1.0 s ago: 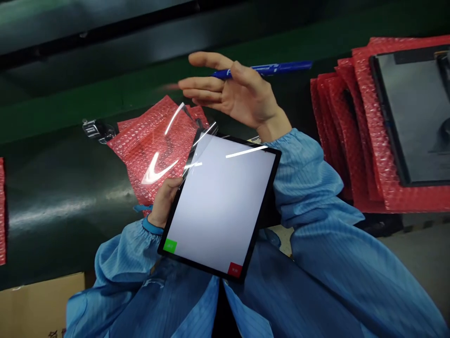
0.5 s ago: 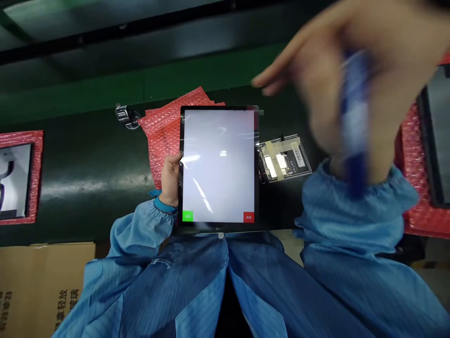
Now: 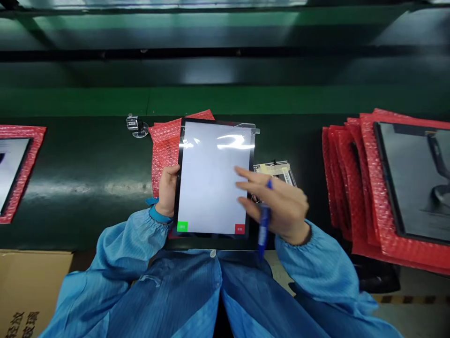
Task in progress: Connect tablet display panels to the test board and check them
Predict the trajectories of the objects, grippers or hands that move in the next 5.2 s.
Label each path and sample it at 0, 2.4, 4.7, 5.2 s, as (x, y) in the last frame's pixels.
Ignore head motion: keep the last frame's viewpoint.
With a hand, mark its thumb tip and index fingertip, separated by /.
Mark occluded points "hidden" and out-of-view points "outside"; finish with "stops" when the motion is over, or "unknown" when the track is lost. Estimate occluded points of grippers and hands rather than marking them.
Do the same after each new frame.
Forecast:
blue marker pen: (264, 221) (263, 254) (268, 179) (250, 194)
tablet display panel: (214, 178) hidden (196, 183) (201, 171)
right hand: (243, 193)/(234, 188) (237, 217)/(228, 208) (240, 161)/(255, 158) (226, 171)/(238, 174)

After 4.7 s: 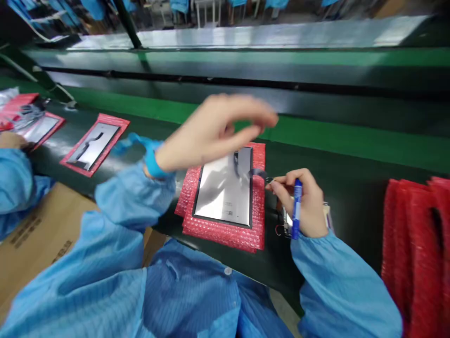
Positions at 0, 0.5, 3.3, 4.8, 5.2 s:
blue marker pen: (297, 208) (273, 217) hidden (315, 210) (281, 194)
tablet display panel: (225, 186) (227, 183) (116, 137) stops
tablet display panel: outside outside (230, 178) stops
orange test board flex cable: (285, 209) (285, 209) (285, 209) (276, 198) (273, 194)
left hand: (256, 140)/(266, 137) (247, 191)/(249, 191) (224, 167)/(227, 164) (230, 175)/(233, 161) (231, 177)/(234, 172)
right hand: (271, 183)/(287, 185) (254, 188)/(265, 194) unknown

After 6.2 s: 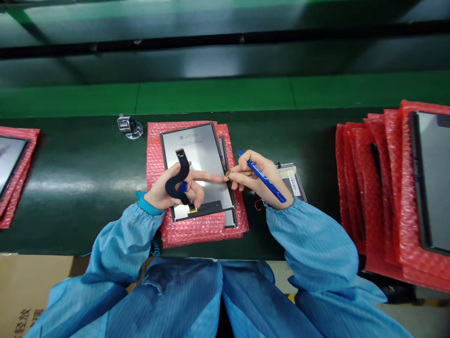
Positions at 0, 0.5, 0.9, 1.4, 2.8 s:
blue marker pen: (262, 177) (252, 186) (249, 191) (247, 191) (245, 192)
orange test board flex cable: (229, 176) (223, 184) (222, 188) stops
right hand: (225, 175)/(242, 169) (220, 186)/(237, 180) (220, 187)/(237, 183) stops

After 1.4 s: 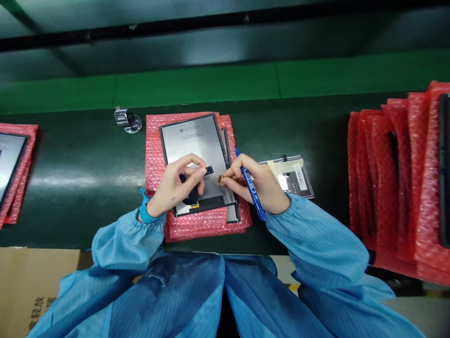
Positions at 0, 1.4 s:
left hand: (210, 171)/(206, 174) (216, 176)/(211, 184)

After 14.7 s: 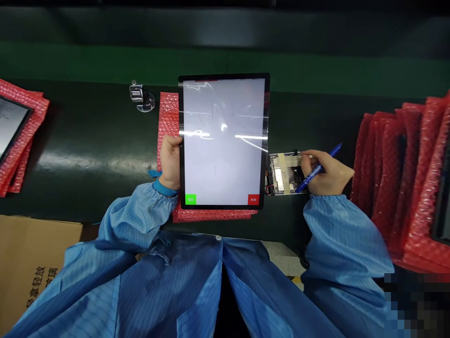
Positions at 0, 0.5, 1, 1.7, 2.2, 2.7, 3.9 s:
blue marker pen: (318, 168) (298, 157) (292, 111) (301, 144) (301, 153) (274, 170) (368, 157)
tablet display panel: hidden (203, 27) (156, 165) (196, 148) (209, 165) stops
red bubble wrap sleeve: (190, 164) (190, 164) (190, 164) (192, 151) (215, 170) stops
right hand: (302, 156)/(298, 154) (259, 132)/(262, 127) (260, 104)/(260, 76) (274, 129)/(286, 133) (275, 140)/(291, 140) (249, 166)/(268, 163) (325, 143)/(348, 143)

